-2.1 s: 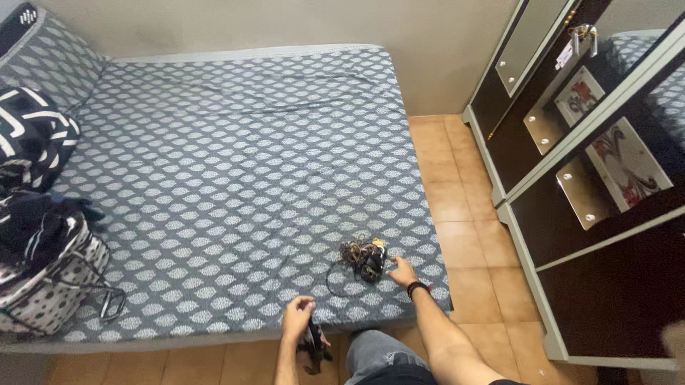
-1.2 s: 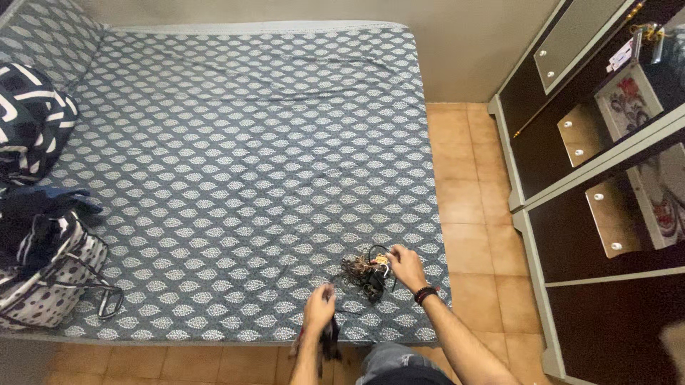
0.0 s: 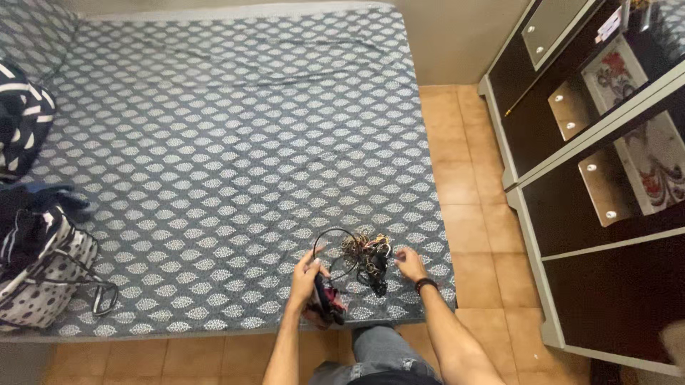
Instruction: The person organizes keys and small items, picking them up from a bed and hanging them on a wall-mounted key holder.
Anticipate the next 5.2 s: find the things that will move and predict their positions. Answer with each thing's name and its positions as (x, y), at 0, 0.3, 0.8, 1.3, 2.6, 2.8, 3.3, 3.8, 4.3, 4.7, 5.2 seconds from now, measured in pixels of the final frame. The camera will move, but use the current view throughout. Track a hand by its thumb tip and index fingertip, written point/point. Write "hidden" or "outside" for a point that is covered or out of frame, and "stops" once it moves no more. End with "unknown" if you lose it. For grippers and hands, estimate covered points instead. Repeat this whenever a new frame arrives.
dark patterned cloth bundle: (325, 304) (311, 323) (318, 322) (321, 324) (319, 321) (319, 319) (319, 328) (322, 317) (350, 331) outside outside
plain black headband: (334, 245) (306, 275) (316, 271) (326, 269) (320, 267) (318, 267) (320, 275) (328, 257) (361, 266) (480, 306) outside
black padlock with keys: hidden hidden (381, 258) (381, 258) (375, 253) (374, 254) (383, 253) (387, 247) (386, 275) (504, 359) outside
left hand: (319, 260)/(323, 248) (289, 291)/(290, 277) (304, 285)/(305, 273) (315, 277)/(317, 265) (312, 278)/(313, 267) (311, 276)/(311, 264) (314, 281)/(315, 270) (325, 270)/(328, 266) (369, 279)/(378, 267) (470, 343)/(473, 346) outside
right hand: (390, 258)/(393, 249) (378, 256)/(377, 231) (391, 236)/(389, 232) (406, 251)/(399, 246) (380, 258)/(380, 247) (389, 250)/(395, 239) (377, 256)/(382, 250) (385, 250)/(390, 243) (391, 264)/(400, 261) (523, 343)/(529, 338) outside

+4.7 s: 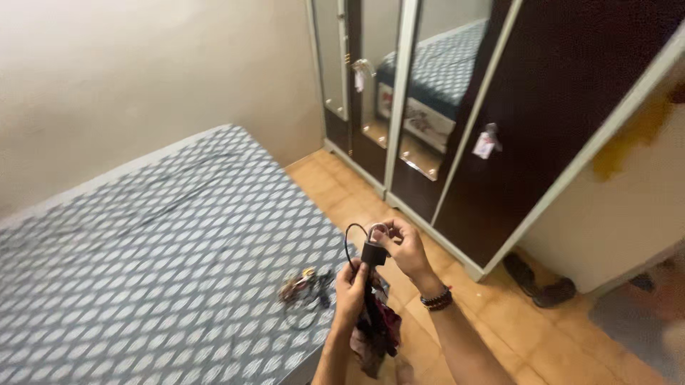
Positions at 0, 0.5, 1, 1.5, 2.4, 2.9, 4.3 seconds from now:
dark patterned cloth bundle: (376, 326) (506, 276) (609, 247) (636, 198) outside outside (670, 146)
plain black headband: (356, 241) (491, 195) (619, 176) (683, 138) outside outside outside
black padlock with keys: (375, 252) (526, 206) (653, 184) outside outside outside outside
left hand: (365, 265)/(369, 267) (502, 220)/(506, 226) (622, 198)/(624, 205) outside outside outside outside
right hand: (374, 235)/(376, 232) (544, 201)/(536, 200) (654, 188)/(660, 183) outside outside outside outside

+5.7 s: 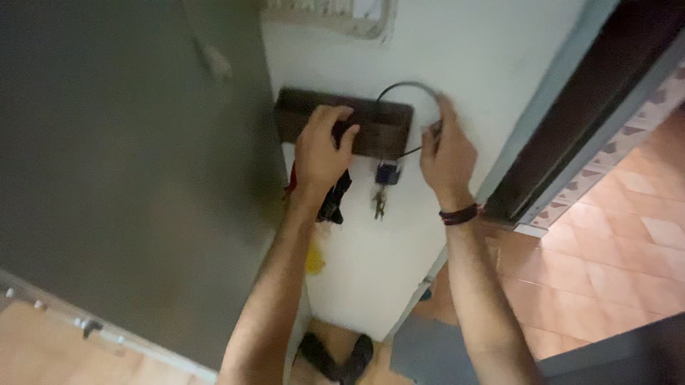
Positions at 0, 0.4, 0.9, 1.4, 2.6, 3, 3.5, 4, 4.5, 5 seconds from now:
dark patterned cloth bundle: (330, 198) (278, 317) outside hidden outside outside outside outside outside outside
plain black headband: (411, 107) (424, 96) (428, 116) (427, 130) stops
left hand: (355, 125)/(347, 108) (268, 243)/(271, 234) outside outside outside outside outside outside outside outside
right hand: (427, 127)/(448, 93) (427, 137)/(461, 107) (427, 125)/(439, 104) (412, 151)/(427, 130) outside outside outside outside outside outside

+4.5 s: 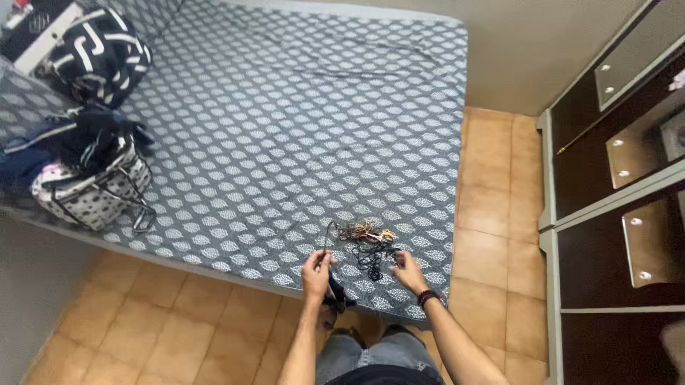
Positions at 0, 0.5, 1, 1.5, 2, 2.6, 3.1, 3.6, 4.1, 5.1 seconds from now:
dark patterned cloth bundle: (335, 299) (408, 328) outside outside hidden hidden hidden hidden outside (388, 369)
coiled wire headband: (331, 240) (464, 262) outside hidden hidden hidden hidden hidden hidden hidden
left hand: (329, 255)/(331, 253) (429, 271)/(438, 266) outside unknown
right hand: (387, 264)/(395, 247) (489, 274)/(480, 270) outside unknown

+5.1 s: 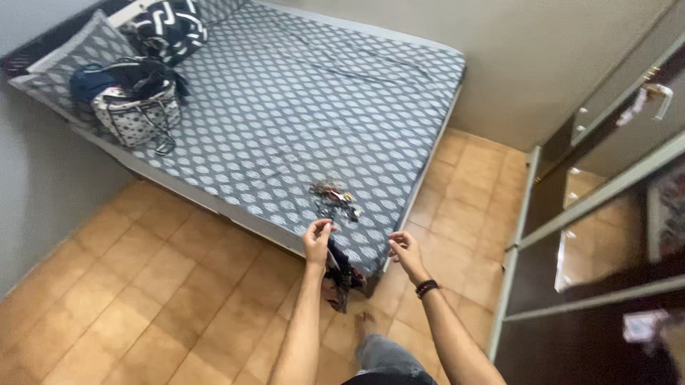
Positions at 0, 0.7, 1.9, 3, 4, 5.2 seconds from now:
dark patterned cloth bundle: (341, 278) (292, 238) (333, 187) (532, 377) outside outside
red strap keychain: (333, 196) (333, 196) (362, 164) outside outside outside
left hand: (328, 226)/(330, 223) (315, 210)/(314, 208) (355, 168)/(358, 162) outside outside outside
right hand: (390, 241)/(390, 237) (347, 197)/(350, 190) (368, 154)/(370, 152) outside outside outside

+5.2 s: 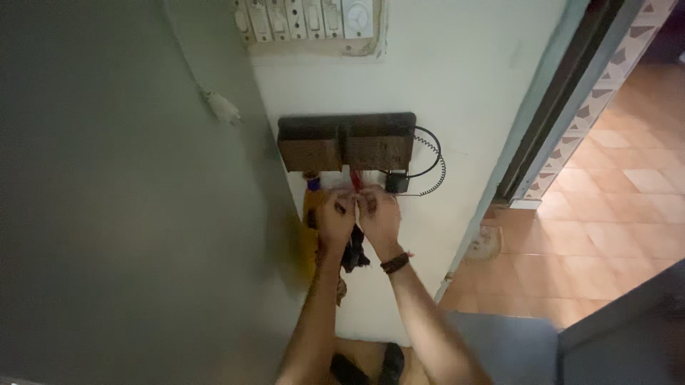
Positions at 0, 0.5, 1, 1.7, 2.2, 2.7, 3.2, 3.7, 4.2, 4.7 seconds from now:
dark patterned cloth bundle: (351, 257) (335, 290) (345, 383) outside outside outside outside outside outside hidden
red strap keychain: (356, 182) (340, 184) (340, 184) hidden hidden hidden hidden hidden hidden hidden
left hand: (352, 195)/(349, 191) (332, 231)/(333, 230) (299, 304)/(299, 299) outside outside outside outside outside outside unknown
right hand: (358, 195)/(363, 192) (365, 220)/(364, 218) (316, 309)/(306, 307) outside outside outside outside outside outside outside

